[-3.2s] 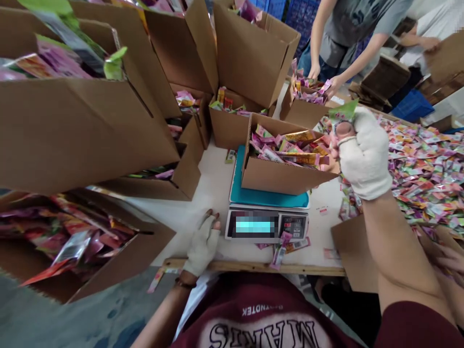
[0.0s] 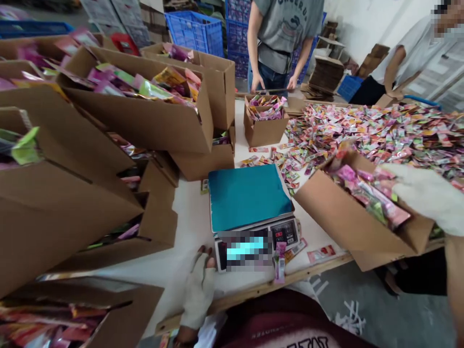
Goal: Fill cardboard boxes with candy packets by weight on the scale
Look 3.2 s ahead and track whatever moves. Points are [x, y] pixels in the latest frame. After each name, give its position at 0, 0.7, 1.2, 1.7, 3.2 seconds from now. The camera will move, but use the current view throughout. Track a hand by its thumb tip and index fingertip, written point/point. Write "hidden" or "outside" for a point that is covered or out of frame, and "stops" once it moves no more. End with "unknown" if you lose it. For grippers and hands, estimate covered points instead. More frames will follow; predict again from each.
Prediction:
open cardboard box of candy with a long pink packet: [366, 208] [257, 187] stops
right hand: [383, 182]/[367, 171] [286, 152]/[276, 130] [275, 174]/[267, 163] unknown

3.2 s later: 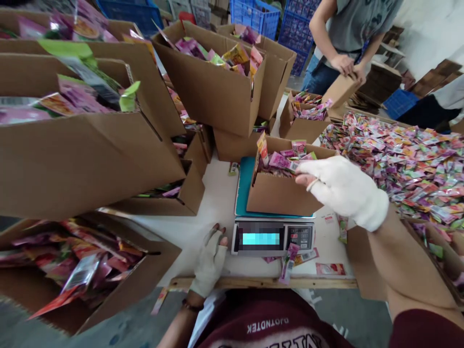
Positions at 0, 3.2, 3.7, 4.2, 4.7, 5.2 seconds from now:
open cardboard box of candy with a long pink packet: [289, 179] hidden [35, 250] stops
open cardboard box of candy packets: [373, 263] hidden hidden hidden [282, 194] [281, 186]

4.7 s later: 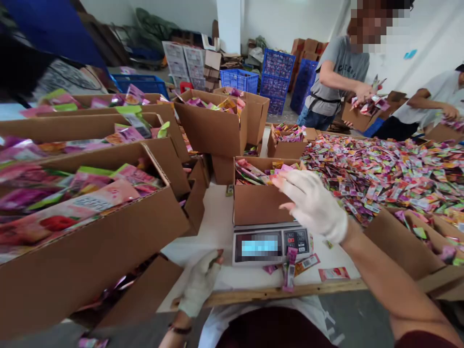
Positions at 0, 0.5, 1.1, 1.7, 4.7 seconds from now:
open cardboard box of candy packets: [268, 191] [272, 170] stops
purple candy packet: [291, 266] [298, 268] [336, 224] hidden hidden
left hand: [220, 260]/[222, 255] [224, 261]/[224, 256] [224, 261]/[224, 258] [217, 264]/[219, 260] [221, 273]/[221, 271]
right hand: [287, 204]/[275, 188] [301, 280]/[296, 279] [336, 227]/[341, 225] [288, 188]/[292, 189] [305, 202]/[306, 199]

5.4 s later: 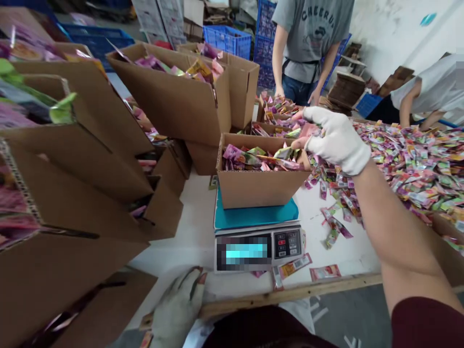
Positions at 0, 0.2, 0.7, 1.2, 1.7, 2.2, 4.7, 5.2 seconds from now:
open cardboard box of candy packets: [261, 174] [261, 174] [261, 174] [261, 174] [261, 174] [261, 174] hidden [282, 111]
open cardboard box heaped with candy packets: [281, 111] [281, 111] [281, 111] [281, 111] [281, 111] [281, 111] hidden [335, 144]
small bunch of candy packets: [304, 137] [349, 131] hidden hidden hidden hidden hidden hidden
long green candy packet: hidden [299, 160] [299, 160] [287, 153] [367, 156] [331, 168] hidden hidden
left hand: [191, 289]/[202, 276] [193, 289]/[203, 277] [205, 282]/[204, 272] [200, 285]/[205, 275] [200, 287]/[206, 276] [204, 282]/[203, 272] unknown
right hand: [295, 139]/[296, 124] [333, 138]/[334, 130] [342, 188]/[339, 174] [282, 153]/[277, 146] [378, 151]/[384, 141] [316, 161]/[310, 150] unknown

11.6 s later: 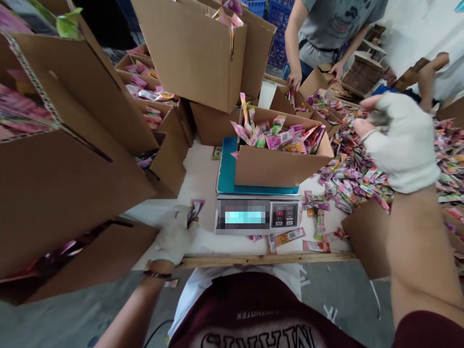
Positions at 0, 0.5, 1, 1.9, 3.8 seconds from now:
open cardboard box heaped with candy packets: [279, 153] [279, 153] [279, 153] [279, 153] [165, 48]
long magenta candy packet: hidden [279, 131] [379, 111] [315, 112] hidden
right hand: [359, 122]/[361, 105] [292, 137]/[286, 135] [363, 139]/[359, 135] [347, 130]/[338, 116] [176, 44]/[189, 39]

